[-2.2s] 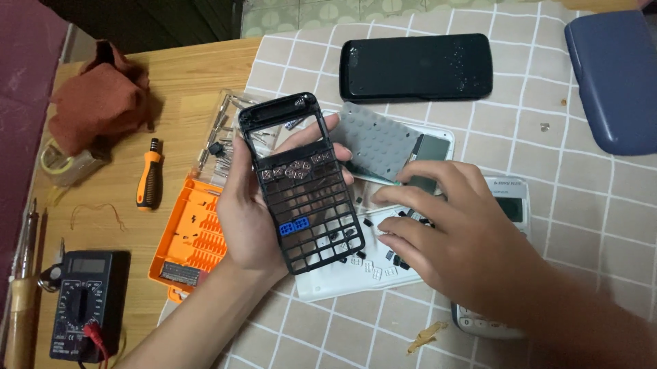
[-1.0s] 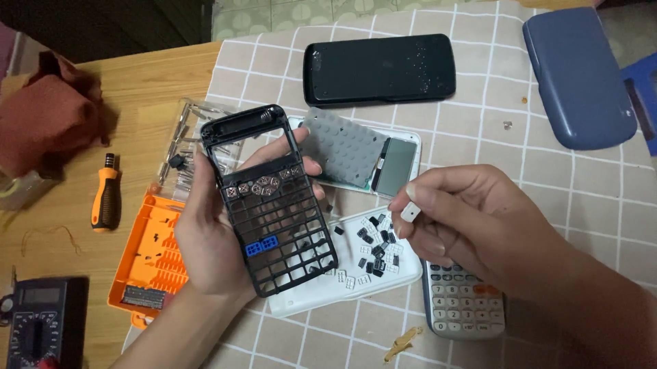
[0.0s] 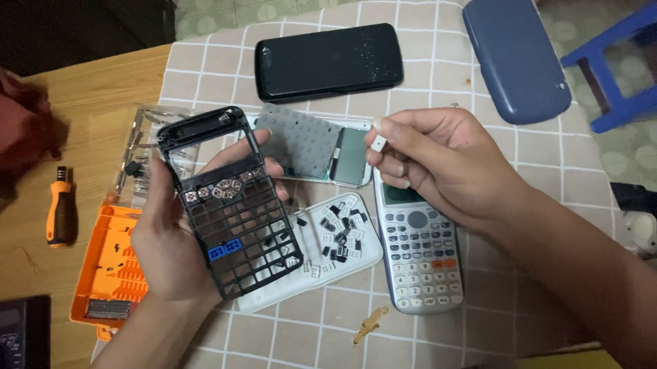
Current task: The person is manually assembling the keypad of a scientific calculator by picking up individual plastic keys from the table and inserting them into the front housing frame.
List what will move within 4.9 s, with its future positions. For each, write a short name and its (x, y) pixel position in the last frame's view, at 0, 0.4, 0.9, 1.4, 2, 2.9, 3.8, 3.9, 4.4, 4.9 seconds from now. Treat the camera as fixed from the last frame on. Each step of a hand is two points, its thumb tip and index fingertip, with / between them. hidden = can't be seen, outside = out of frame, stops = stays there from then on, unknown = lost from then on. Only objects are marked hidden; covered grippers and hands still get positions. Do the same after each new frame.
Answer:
black calculator front frame: (230, 203) (231, 205) (231, 208) (236, 209) (243, 212) (249, 213) (184, 188) (191, 190) (202, 192) (208, 197)
white decimal point key: (379, 144) (375, 143) (355, 168) (328, 255) (311, 264) (283, 278) (251, 238) (257, 241) (265, 247) (269, 254)
left hand: (153, 154)/(269, 134) (153, 156)/(270, 137) (148, 153)/(268, 138) (155, 155)/(274, 140) (167, 160)/(281, 145) (168, 166)/(278, 144) (84, 162)/(194, 116) (93, 162)/(205, 118) (114, 162)/(220, 122) (121, 162)/(229, 124)
right hand: (381, 129)/(363, 143) (378, 131)/(362, 138) (355, 164)/(354, 172) (327, 240)/(314, 249) (298, 296)/(289, 278) (272, 300)/(281, 280) (309, 295)/(305, 268) (302, 287)/(309, 268) (299, 267)/(301, 254) (349, 182)/(332, 177)

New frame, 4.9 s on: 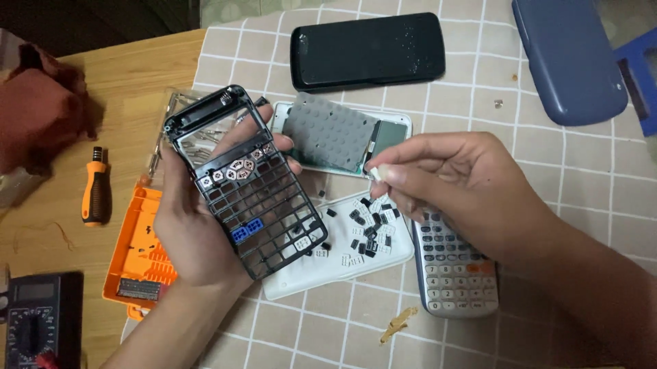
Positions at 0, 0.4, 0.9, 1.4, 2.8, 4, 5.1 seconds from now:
black calculator front frame: (245, 182) (253, 185) (257, 188) (257, 188) (260, 193) (266, 191) (247, 183)
white decimal point key: (303, 244) (305, 248) (307, 251) (308, 251) hidden (307, 258) hidden
white number 8 key: (377, 174) (381, 189) (380, 202) (381, 214) hidden (289, 220) (278, 210)
left hand: (165, 143)/(269, 110) (174, 141)/(279, 115) (177, 142)/(284, 118) (176, 142)/(285, 117) (196, 141)/(295, 127) (199, 136)/(292, 124) (161, 137)/(269, 109)
right hand: (388, 175)/(369, 168) (389, 181)/(360, 186) (387, 190)/(357, 199) (383, 201)/(357, 213) (294, 255)/(289, 226) (318, 251)/(287, 224) (345, 237)/(343, 220)

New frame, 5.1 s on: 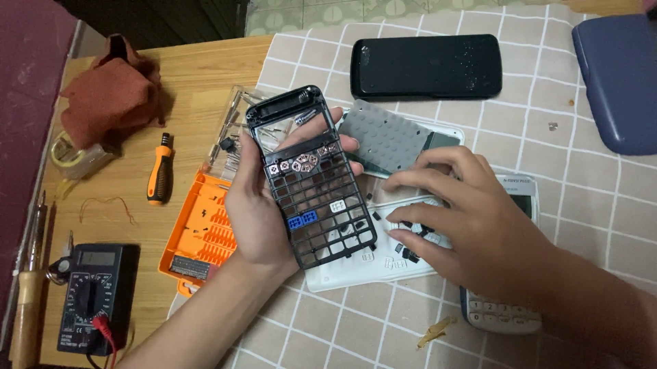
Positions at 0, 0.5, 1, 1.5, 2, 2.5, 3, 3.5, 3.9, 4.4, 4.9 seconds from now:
black calculator front frame: (311, 178) (311, 179) (323, 188) (325, 187) (311, 178) (320, 178) (321, 179) (317, 182) (317, 184) (324, 188) (330, 194)
white decimal point key: hidden (473, 238) (373, 248) (364, 252) (352, 242) (357, 241) (360, 243) (356, 246) (357, 249) (363, 251) (365, 259)
white number 8 key: (337, 206) (338, 208) (351, 216) (351, 215) (338, 206) (344, 206) (347, 208) (342, 210) (342, 212) (349, 215) (354, 221)
white number 7 key: hidden hidden hidden hidden hidden hidden hidden hidden (470, 220) (448, 263) (418, 227)
left hand: (244, 128)/(339, 113) (246, 128)/(341, 114) (259, 133)/(358, 123) (262, 134)/(355, 121) (250, 134)/(340, 116) (266, 134)/(348, 118) (262, 134)/(348, 117) (257, 135)/(345, 118) (256, 135)/(344, 118) (264, 137)/(353, 123) (269, 139)/(359, 131)
right hand: (392, 240)/(392, 223) (461, 224)/(448, 247) (353, 254)/(381, 255) (347, 281)/(371, 262) (433, 211)/(427, 207) (389, 264)/(387, 250) (376, 273)/(377, 258) (400, 249)/(402, 232) (477, 214)/(458, 223) (460, 247)/(435, 260) (422, 242)/(412, 218)

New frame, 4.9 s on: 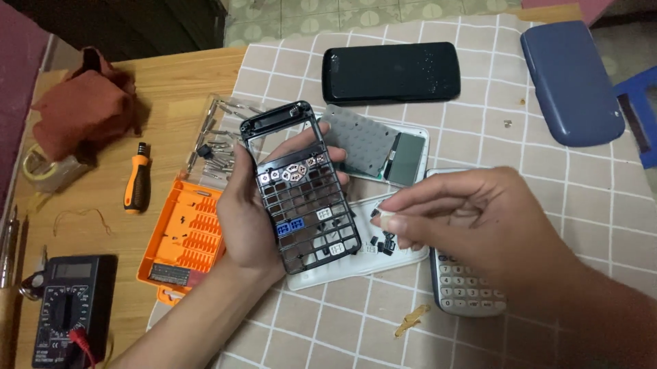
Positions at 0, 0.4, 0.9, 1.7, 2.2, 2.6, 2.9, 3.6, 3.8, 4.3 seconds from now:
black calculator front frame: (301, 189) (301, 191) (305, 191) (306, 193) (309, 194) (309, 195) (311, 197) (313, 198) (312, 197) (310, 194)
white decimal point key: (337, 248) (337, 252) (339, 254) (340, 256) (341, 257) (342, 260) (342, 262) (342, 265) (343, 265) (342, 259)
white number 8 key: (324, 213) (325, 217) (328, 219) (329, 221) (330, 222) (332, 224) (332, 226) (334, 228) (333, 227) (331, 222)
white number 7 key: (384, 215) (392, 184) (392, 191) (384, 210) (371, 211) (343, 214) (345, 218) (349, 224) (347, 224) (345, 218)
left hand: (239, 137)/(326, 128) (243, 141)/(330, 132) (248, 141)/(333, 133) (246, 144)/(335, 135) (248, 143)/(336, 136) (247, 146)/(336, 137) (251, 145)/(338, 138) (251, 146)/(340, 142) (252, 145)/(341, 140) (247, 143)/(337, 134)
right hand: (388, 228)/(379, 207) (393, 195)/(390, 185) (392, 201)/(389, 183) (394, 213)/(375, 202) (368, 227)/(367, 208) (354, 226)/(346, 215) (343, 233)/(332, 212) (347, 254)/(336, 205) (370, 272)/(359, 218) (355, 234)/(358, 258)

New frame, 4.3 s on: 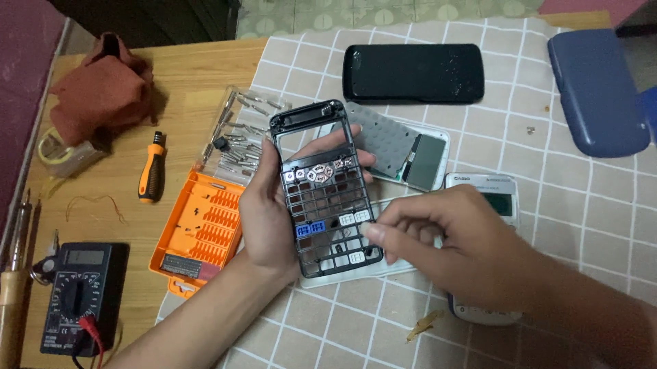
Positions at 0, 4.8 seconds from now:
black calculator front frame: (326, 190) (353, 177)
white decimal point key: (356, 257) (397, 269)
white number 8 key: (347, 219) (383, 215)
white number 7 key: (361, 216) (404, 210)
left hand: (267, 135)/(357, 130) (378, 249)/(425, 236)
right hand: (371, 233)/(373, 257) (412, 231)/(418, 274)

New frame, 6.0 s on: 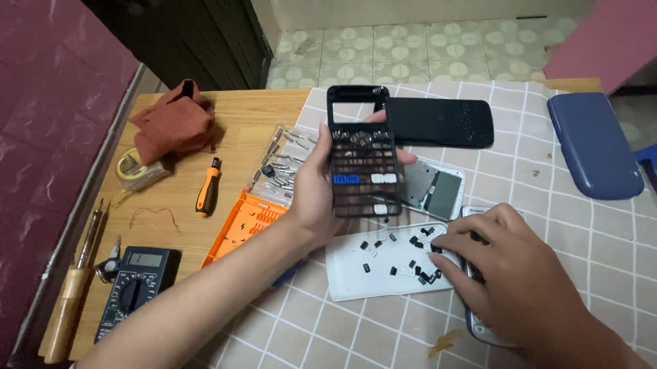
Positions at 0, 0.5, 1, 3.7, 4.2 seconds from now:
black calculator front frame: (363, 152) (357, 144) (353, 145) (345, 253) (329, 209)
white decimal point key: (380, 209) (367, 199) (366, 203) (368, 321) (355, 272)
white number 8 key: (378, 178) (368, 170) (365, 172) (361, 281) (348, 235)
white number 7 key: (390, 178) (380, 170) (377, 172) (376, 278) (362, 234)
rust-red cloth: (172, 125) (172, 125) (172, 125) (626, 307) (627, 337)
left hand: (324, 122)/(387, 115) (324, 114)/(384, 112) (316, 115)/(375, 111) (299, 224)/(361, 207) (285, 182)/(352, 165)
right hand: (434, 265)/(431, 243) (416, 282)/(409, 259) (415, 273)/(402, 258) (634, 244)/(566, 222) (442, 136)/(438, 163)

